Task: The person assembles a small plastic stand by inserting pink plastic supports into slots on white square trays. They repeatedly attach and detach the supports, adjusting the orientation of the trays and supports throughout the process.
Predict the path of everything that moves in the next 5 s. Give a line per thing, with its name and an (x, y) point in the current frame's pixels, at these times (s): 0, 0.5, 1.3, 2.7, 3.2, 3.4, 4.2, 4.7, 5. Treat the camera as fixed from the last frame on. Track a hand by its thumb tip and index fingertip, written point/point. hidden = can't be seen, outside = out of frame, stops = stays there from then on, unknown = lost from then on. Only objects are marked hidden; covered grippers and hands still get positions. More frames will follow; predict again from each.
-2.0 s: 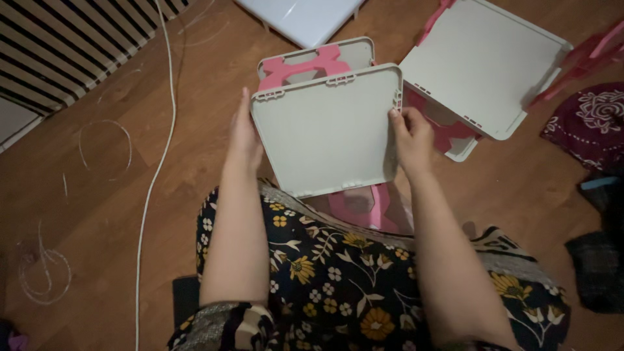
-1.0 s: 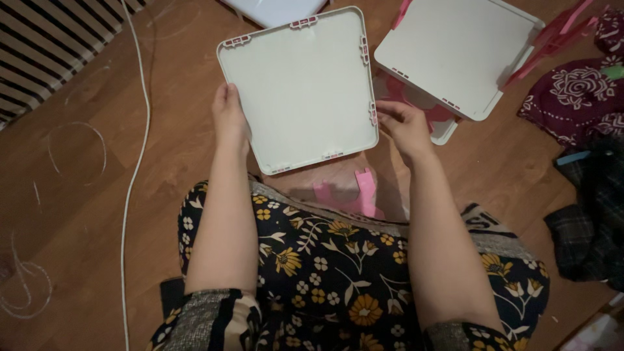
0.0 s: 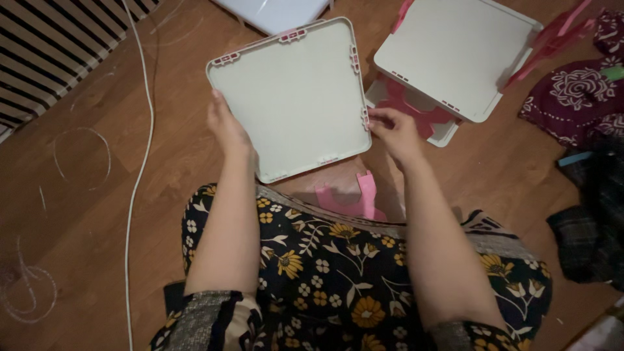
two-tier white tray stand with pink sides: (291, 100) (281, 92) (277, 85) (279, 93) stops
left hand: (214, 93)/(225, 92) (195, 100)/(210, 90) (188, 105)/(205, 92) (191, 107)/(207, 95) stops
right hand: (370, 123)/(368, 112) (371, 111)/(362, 106) (373, 103)/(365, 97) (371, 104)/(360, 105) (374, 101)/(360, 100) (368, 107)/(359, 100) (365, 111)/(357, 102) (365, 112)/(357, 102) (370, 108)/(358, 100)

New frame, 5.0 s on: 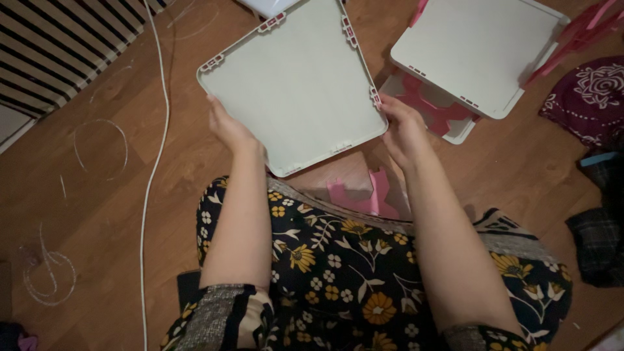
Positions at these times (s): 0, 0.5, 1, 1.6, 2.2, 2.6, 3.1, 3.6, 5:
two-tier white tray stand with pink sides: (293, 88) (295, 88) (295, 88) (295, 91) (334, 106) (332, 106) (334, 110) (318, 109) (285, 42)
left hand: (207, 97)/(223, 88) (207, 99)/(222, 89) (209, 98)/(226, 89) (207, 87)/(222, 87) (259, 97)/(211, 70) (318, 131)/(297, 110) (320, 174)/(302, 164) (318, 169)/(300, 163) (273, 78)/(250, 87)
right hand: (385, 103)/(373, 95) (389, 102)/(376, 96) (387, 104)/(377, 101) (377, 106)/(376, 109) (344, 124)/(359, 120) (340, 128)/(362, 121) (331, 170)/(333, 153) (339, 164)/(337, 151) (360, 149)/(364, 143)

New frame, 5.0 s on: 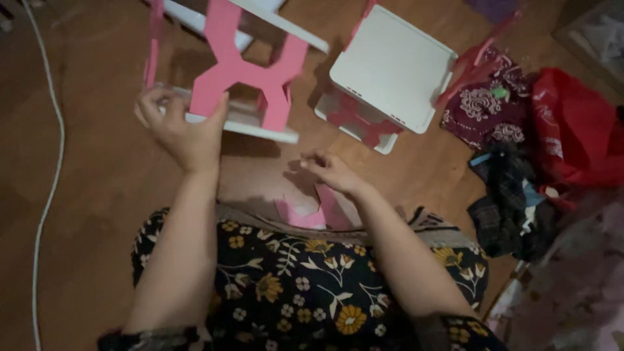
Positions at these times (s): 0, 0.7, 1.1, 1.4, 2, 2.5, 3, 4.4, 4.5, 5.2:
two-tier white tray stand with pink sides: (234, 63) (241, 81) (242, 84) (244, 88) (266, 80) (247, 108) (241, 92) (278, 111) (279, 112) (274, 110)
pink X-shaped support: (312, 213) (314, 214) (330, 214) (343, 165) (358, 183) (351, 198) (358, 184) (361, 198) (362, 199) (367, 195)
left hand: (222, 101)/(195, 111) (242, 136)/(218, 133) (240, 145)/(210, 133) (236, 154)/(217, 145) (242, 133)/(238, 130) (177, 82)/(186, 77) (120, 66)/(144, 67) (196, 84)/(212, 84) (196, 84)/(213, 85) (193, 84)/(204, 83)
right hand: (309, 166)/(309, 158) (319, 199)/(327, 193) (347, 193)/(354, 191) (370, 147)/(366, 145) (368, 153)/(366, 153) (358, 166)/(362, 165) (366, 144)/(362, 147) (345, 133)/(334, 139) (345, 133)/(334, 139) (350, 131)/(339, 137)

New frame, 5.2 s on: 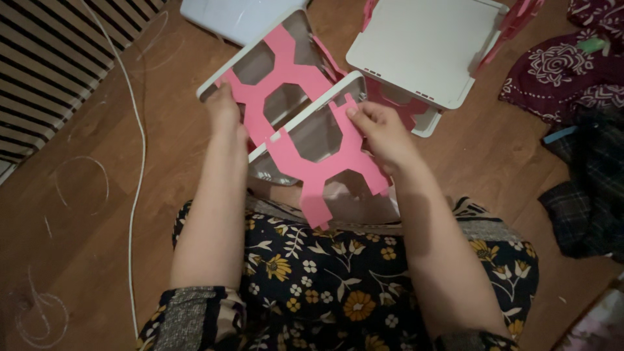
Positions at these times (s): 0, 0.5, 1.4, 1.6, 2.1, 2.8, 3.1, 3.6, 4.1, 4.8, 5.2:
two-tier white tray stand with pink sides: (281, 96) (261, 95) (253, 83) (252, 81) (249, 70) (245, 78) stops
white tray stand with protruding pink supports: (424, 57) (424, 57) (424, 57) (424, 57) (424, 57) (431, 54) (410, 87) (397, 125) (401, 121) (399, 105) (416, 98)
pink X-shaped support: (327, 168) (333, 155) (366, 176) (365, 175) (347, 196) stops
pink X-shaped support: (397, 104) (397, 104) (397, 104) (397, 104) (397, 104) (395, 104) (392, 128) (383, 149) (381, 151) (399, 133) (412, 103)
left hand: (224, 80)/(235, 77) (202, 84)/(211, 76) (203, 88)/(220, 86) (209, 91)/(222, 90) (218, 116)/(219, 121) (338, 125)/(336, 122) (384, 100)/(379, 103) (376, 102)/(384, 95) (370, 102)/(373, 100) (377, 101)/(377, 89) (380, 135)/(350, 118)
right hand: (350, 109)/(342, 117) (364, 108)/(358, 118) (382, 150)/(383, 147) (380, 148)/(388, 148) (401, 104)/(402, 101) (427, 84)/(419, 79) (428, 80)/(415, 81) (399, 97)/(392, 85) (421, 77)/(423, 75) (431, 132)/(427, 142) (438, 114)/(426, 128)

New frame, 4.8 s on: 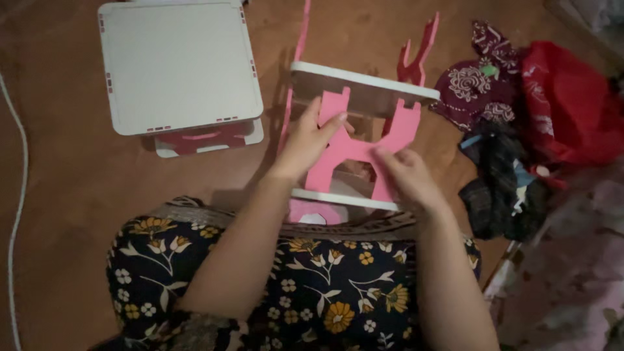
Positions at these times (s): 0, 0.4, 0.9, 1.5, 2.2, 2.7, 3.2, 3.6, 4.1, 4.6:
white tray stand with protruding pink supports: (356, 122) (369, 115) (381, 123) (379, 124) (381, 126) (380, 125) (383, 140) (379, 136) (386, 123) (389, 132)
pink X-shaped support: (361, 149) (370, 121) (375, 126) (376, 127) (375, 133) (375, 130) (374, 137) (381, 131) (393, 119) (398, 122)
left hand: (343, 119)/(338, 106) (342, 150)/(310, 132) (340, 154)/(321, 135) (339, 153)/(315, 133) (339, 156)/(319, 136) (341, 154)/(320, 134) (348, 149)/(320, 122) (408, 218)/(377, 160) (371, 192)/(355, 133) (365, 182)/(357, 134)
right hand: (384, 147)/(377, 155) (387, 130)/(376, 143) (354, 147)/(354, 114) (329, 132)/(330, 122) (332, 144)/(326, 129) (333, 145)/(328, 124) (361, 149)/(374, 110) (380, 164)/(378, 159) (372, 174)/(366, 148) (359, 173)/(365, 145)

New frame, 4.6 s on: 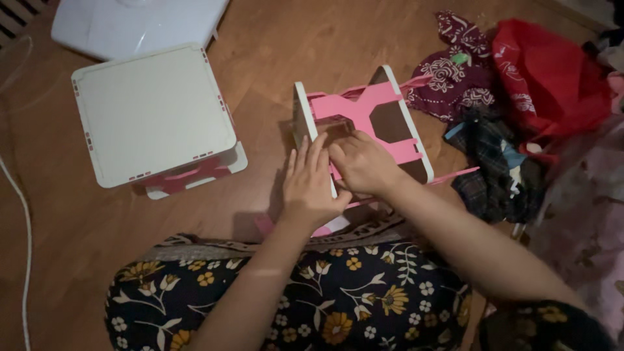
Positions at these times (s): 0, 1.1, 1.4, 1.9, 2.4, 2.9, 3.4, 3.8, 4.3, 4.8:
white tray stand with protruding pink supports: (363, 137) (358, 148) (363, 149) (364, 145) (379, 135) stops
pink X-shaped support: (364, 127) (365, 135) (385, 121) (486, 127) (353, 128) (360, 131) (364, 135) stops
left hand: (344, 191)/(327, 145) (316, 128)/(301, 104) (316, 128)/(298, 104) (325, 118)/(296, 96) (321, 127)/(309, 113) (317, 117)/(313, 111) (322, 129)/(304, 118) (318, 132)/(303, 117) stops
right hand: (337, 183)/(336, 155) (318, 127)/(309, 103) (332, 118)/(321, 100) (511, 46)/(486, 58) (400, 139)/(391, 135) (402, 153)/(394, 146) (405, 156)/(400, 146) (409, 156)/(403, 150) stops

